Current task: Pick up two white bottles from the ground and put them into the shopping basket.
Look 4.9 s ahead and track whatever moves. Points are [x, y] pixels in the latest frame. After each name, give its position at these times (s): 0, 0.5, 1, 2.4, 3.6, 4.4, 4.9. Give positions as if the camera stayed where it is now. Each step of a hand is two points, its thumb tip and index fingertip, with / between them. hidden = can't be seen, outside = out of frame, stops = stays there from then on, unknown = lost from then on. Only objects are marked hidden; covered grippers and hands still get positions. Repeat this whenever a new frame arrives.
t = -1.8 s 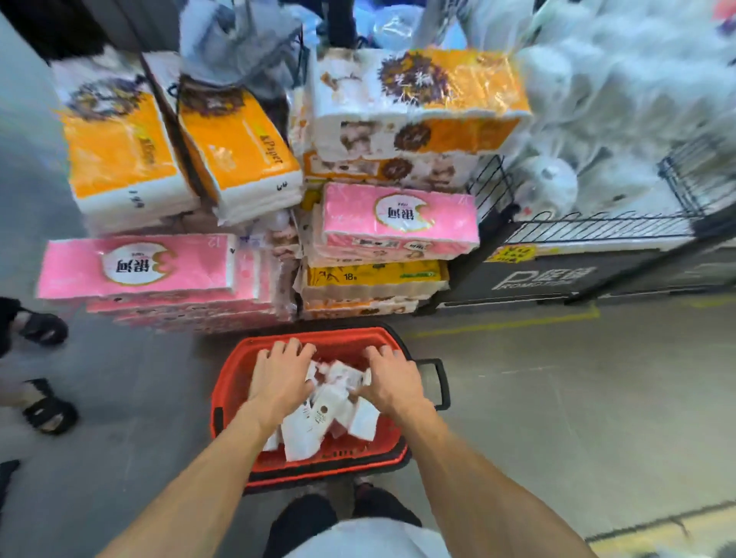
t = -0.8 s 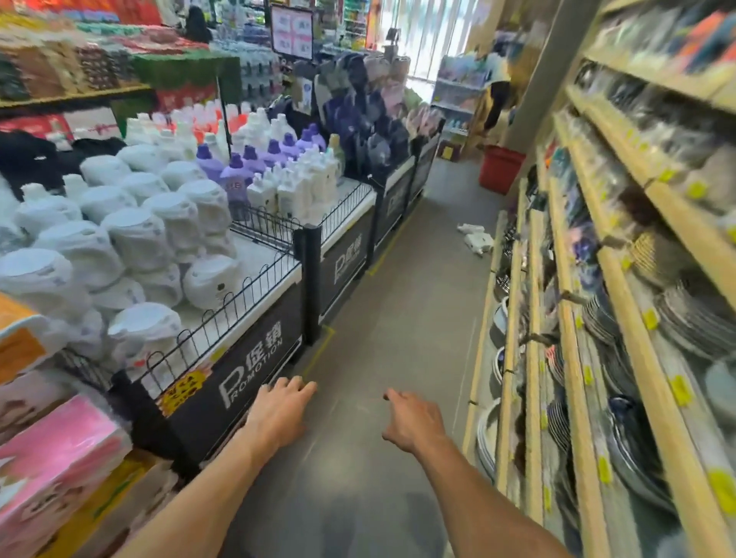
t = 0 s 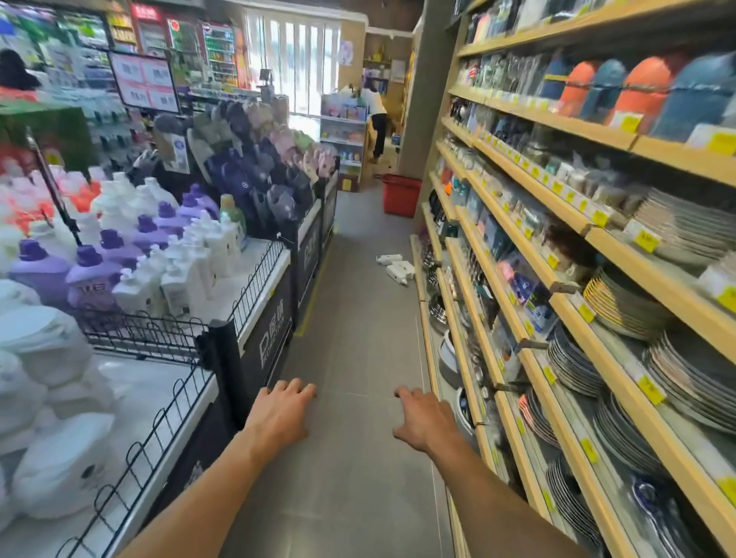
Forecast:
left hand: [308, 423]/[314, 388] [322, 346]/[326, 322] [317, 298]/[323, 281] [343, 218]/[347, 209] [359, 185]/[361, 178] [368, 174]/[370, 169] [377, 172]/[379, 168]
right hand: [394, 428]/[398, 393] [385, 354]/[390, 330] [370, 299]/[375, 284] [379, 226]/[384, 218] [385, 190]/[389, 185] [388, 179]/[391, 176] [395, 176]/[399, 173]

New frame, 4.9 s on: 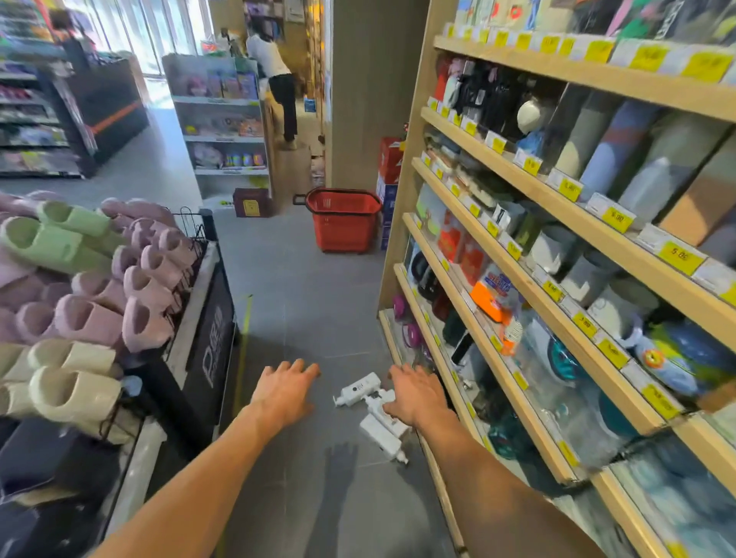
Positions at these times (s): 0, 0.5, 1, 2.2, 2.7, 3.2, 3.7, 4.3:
white pump bottle: [359, 390] [359, 390] [359, 390] [359, 390] [359, 390] [359, 383] [358, 339] [407, 310]
white pump bottle: [383, 437] [383, 437] [383, 437] [383, 437] [383, 437] [377, 436] [395, 388] [414, 366]
left hand: [314, 402]/[317, 369] [328, 342]/[329, 319] [315, 307]/[321, 290] [353, 360]/[360, 350] [366, 395]/[363, 378] [364, 387]/[358, 378] [364, 344]/[362, 331] [411, 311]/[426, 304]
right hand: [384, 403]/[392, 372] [392, 348]/[396, 328] [372, 319]/[379, 307] [376, 385]/[385, 383] [370, 439]/[382, 431] [372, 446]/[380, 433] [385, 386]/[402, 382] [402, 348]/[429, 363]

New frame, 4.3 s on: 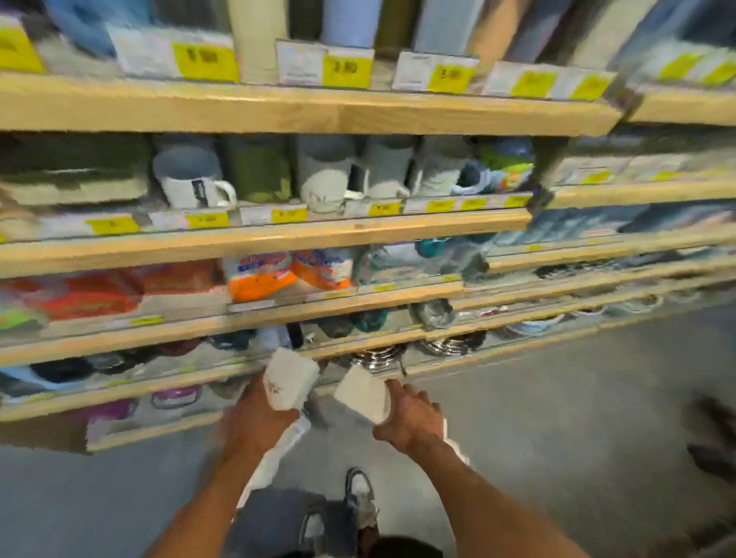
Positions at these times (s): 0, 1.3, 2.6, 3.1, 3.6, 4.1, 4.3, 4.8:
white pump bottle: [279, 414] [644, 385] [734, 366] outside outside outside outside outside
white pump bottle: [391, 412] outside outside outside outside outside outside outside
left hand: [304, 410]/[269, 376] [676, 413]/[669, 369] outside outside outside outside outside outside
right hand: [374, 430]/[387, 389] [735, 510]/outside outside outside outside outside outside outside

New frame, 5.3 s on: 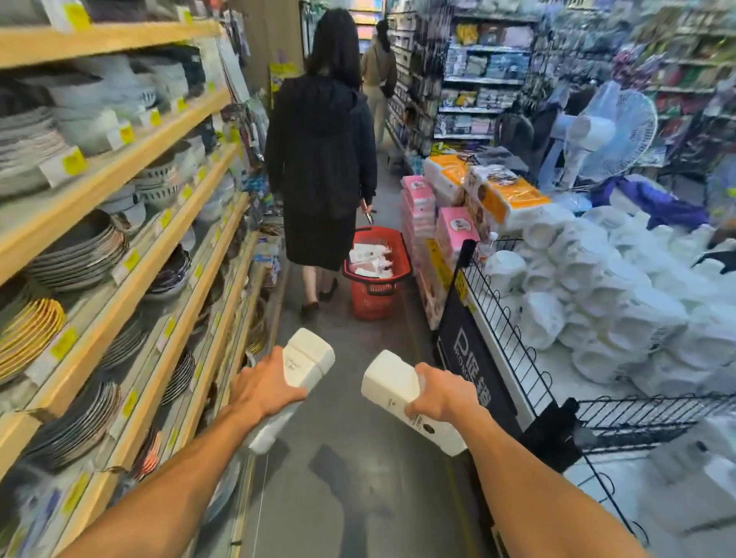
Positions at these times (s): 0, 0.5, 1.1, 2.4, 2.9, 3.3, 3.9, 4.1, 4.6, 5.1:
white pump bottle: [290, 385] [293, 336] [291, 287] [322, 212] [335, 202] [346, 193] [352, 184] [354, 184] [360, 207] [361, 244]
white pump bottle: [413, 402] [402, 340] [378, 295] [378, 217] [387, 206] [395, 196] [390, 189] [389, 188] [387, 212] [384, 249]
left hand: [306, 391]/[283, 360] [306, 340]/[286, 319] [304, 292]/[286, 277] [330, 216]/[319, 207] [344, 205]/[333, 198] [354, 196]/[343, 191] [359, 188]/[350, 183] [360, 188]/[352, 184] [365, 209]/[355, 207] [369, 244]/[356, 244]
right hand: [408, 411]/[418, 381] [399, 350]/[408, 329] [376, 302]/[386, 288] [374, 224]/[384, 215] [384, 212]/[392, 205] [391, 202]/[399, 197] [387, 193]/[394, 191] [385, 191]/[394, 190] [384, 214]/[390, 214] [382, 251]/[385, 247]

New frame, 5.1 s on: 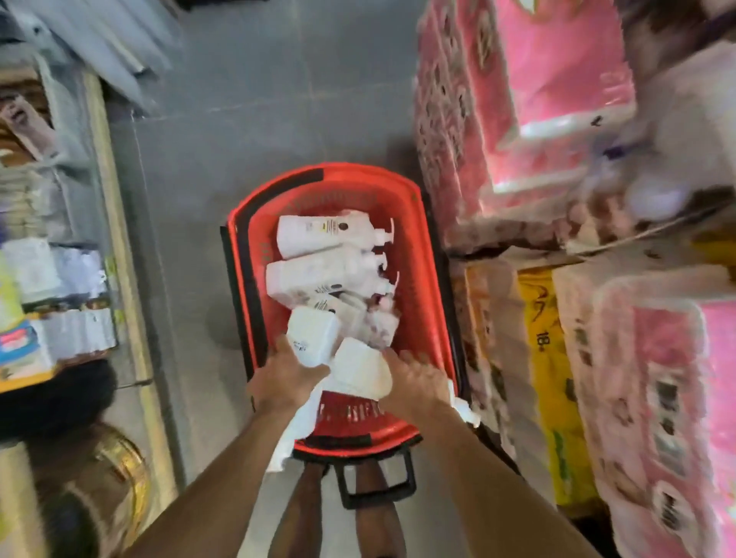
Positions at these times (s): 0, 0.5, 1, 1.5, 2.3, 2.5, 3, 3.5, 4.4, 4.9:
white pump bottle: [302, 370] [294, 346] [295, 376] [295, 376] hidden hidden hidden hidden hidden hidden
left hand: [329, 366]/[286, 340] [312, 369]/[301, 343] [330, 373]/[326, 329] outside/[671, 427] unknown
right hand: [379, 401]/[384, 342] [373, 393]/[371, 339] [383, 401]/[383, 337] outside unknown

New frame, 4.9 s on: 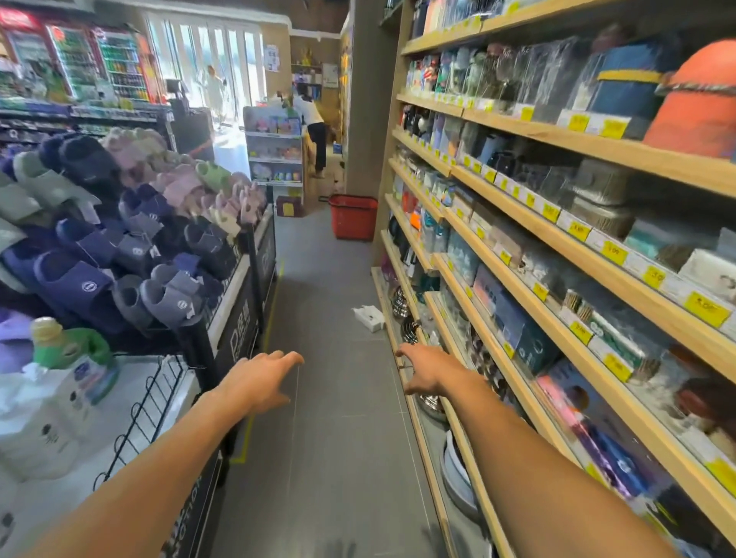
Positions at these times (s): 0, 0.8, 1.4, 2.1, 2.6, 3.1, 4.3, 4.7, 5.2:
left hand: [290, 394]/[303, 354] [305, 311]/[312, 285] [302, 277]/[309, 256] [313, 245]/[318, 229] [308, 230]/[313, 216] [321, 211]/[326, 200] [332, 200]/[335, 195] [344, 201]/[347, 198] [353, 227]/[352, 226]
right hand: [401, 390]/[394, 350] [388, 313]/[382, 290] [375, 283]/[371, 263] [375, 243]/[374, 233] [360, 236]/[359, 227] [360, 219]/[359, 211] [362, 202]/[363, 198] [372, 209]/[372, 206] [370, 236]/[372, 235]

